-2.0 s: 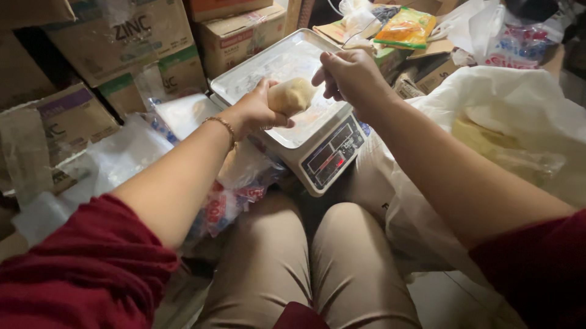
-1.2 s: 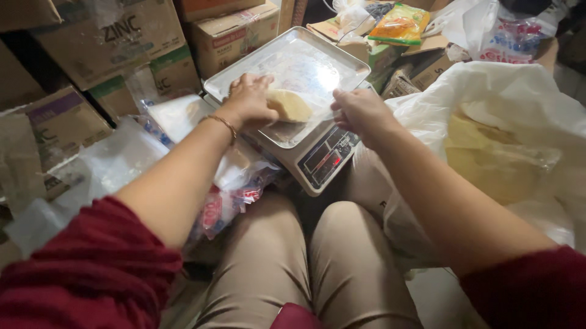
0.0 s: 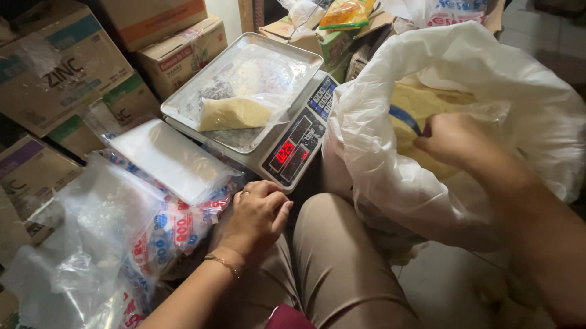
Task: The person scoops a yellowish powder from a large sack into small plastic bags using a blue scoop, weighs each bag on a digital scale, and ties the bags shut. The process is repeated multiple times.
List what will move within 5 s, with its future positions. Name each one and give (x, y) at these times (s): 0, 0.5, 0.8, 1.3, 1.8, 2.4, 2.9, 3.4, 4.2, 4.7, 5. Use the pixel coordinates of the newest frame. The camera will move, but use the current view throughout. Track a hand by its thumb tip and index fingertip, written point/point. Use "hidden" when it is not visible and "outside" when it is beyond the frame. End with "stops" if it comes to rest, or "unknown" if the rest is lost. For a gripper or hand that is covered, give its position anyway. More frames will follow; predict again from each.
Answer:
small clear plastic bag of yellowish powder: (236, 113) (236, 113) (236, 113) (236, 113) (236, 113) (230, 113) (252, 113) (240, 114) stops
blue plastic scoop: (403, 118) (403, 141) (411, 130) (444, 83) (334, 38) (315, 104) (306, 110) (290, 116) (280, 99) (300, 109) (310, 107)
left hand: (290, 206)/(285, 205) (280, 211)/(279, 205) (278, 211)/(277, 205) (275, 212)/(275, 205) (278, 174)/(281, 152) (283, 117)/(287, 113) (243, 128)/(245, 106) (253, 178)/(251, 156) (272, 221)/(276, 206) stops
right hand: (415, 145)/(429, 139) (401, 149)/(405, 156) (436, 144)/(424, 150) (487, 116)/(469, 120) (375, 74)/(366, 77) (328, 136)/(317, 136) (324, 137)/(313, 140) (319, 132)/(309, 138) (304, 104)/(310, 112) (327, 133)/(318, 137) (332, 136)/(323, 128)

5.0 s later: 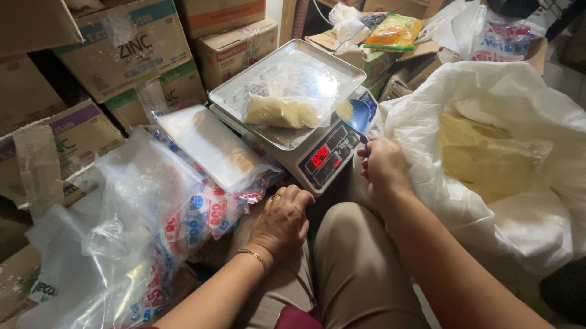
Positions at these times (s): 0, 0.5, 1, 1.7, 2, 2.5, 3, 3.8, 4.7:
small clear plastic bag of yellowish powder: (281, 111) (281, 111) (281, 111) (281, 111) (281, 111) (281, 111) (281, 111) (270, 110) (289, 92)
blue plastic scoop: (354, 115) (350, 119) (341, 116) (351, 113) (426, 72) (457, 142) (443, 148) hidden (443, 153)
left hand: (306, 219)/(310, 202) (306, 219)/(309, 204) (305, 220)/(308, 205) (305, 220)/(308, 206) (306, 221)/(309, 207) (306, 220)/(309, 207) (307, 220)/(310, 209) (325, 126)/(322, 105) (298, 42)/(291, 44)
right hand: (372, 145)/(362, 137) (369, 148)/(358, 142) (357, 139)/(351, 141) (375, 130)/(369, 133) (464, 113)/(452, 117) (494, 168)/(483, 169) (468, 176)/(458, 179) (419, 174)/(412, 142) (363, 160)/(354, 142)

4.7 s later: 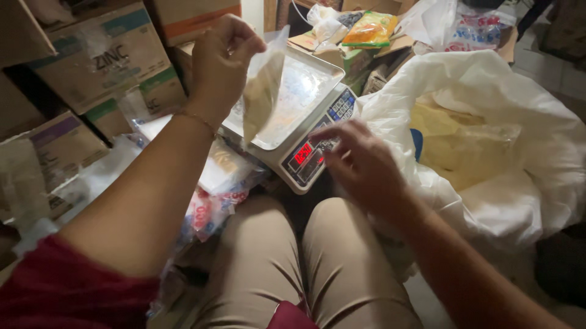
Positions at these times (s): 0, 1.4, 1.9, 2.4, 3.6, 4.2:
small clear plastic bag of yellowish powder: (262, 93) (243, 212) (242, 214) (239, 239) (254, 236) hidden
left hand: (261, 44)/(254, 46) (220, 189)/(221, 189) (229, 198)/(231, 198) (234, 213)/(229, 202) (242, 205)/(249, 215) (290, 186)/(296, 188)
right hand: (328, 153)/(318, 136) (260, 195)/(243, 175) (252, 219)/(245, 188) (233, 223)/(234, 209) (262, 211)/(257, 201) (276, 198)/(271, 182)

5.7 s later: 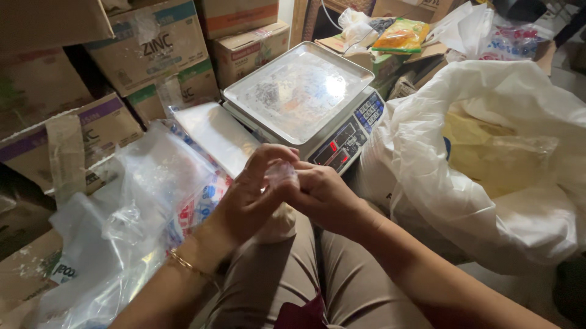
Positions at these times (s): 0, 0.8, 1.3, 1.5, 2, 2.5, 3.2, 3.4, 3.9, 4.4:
small clear plastic bag of yellowish powder: (278, 219) (279, 221) (278, 219) (281, 217) (365, 153) (355, 214) (284, 207) (279, 213) (271, 225) (276, 225)
left hand: (295, 193)/(292, 173) (287, 192)/(298, 199) (294, 188)/(291, 195) (292, 194)/(290, 193) (321, 131)/(324, 131) (316, 169)/(320, 167) (279, 168)/(285, 170) (277, 174)/(282, 176) (273, 182)/(275, 181) (281, 177)/(279, 174)
right hand: (276, 193)/(270, 188) (303, 163)/(301, 151) (306, 191)/(314, 191) (317, 188)/(321, 200) (324, 164)/(318, 168) (320, 159)/(303, 159) (300, 176)/(302, 175) (294, 178)/(294, 175) (276, 190)/(282, 178) (296, 191)/(299, 182)

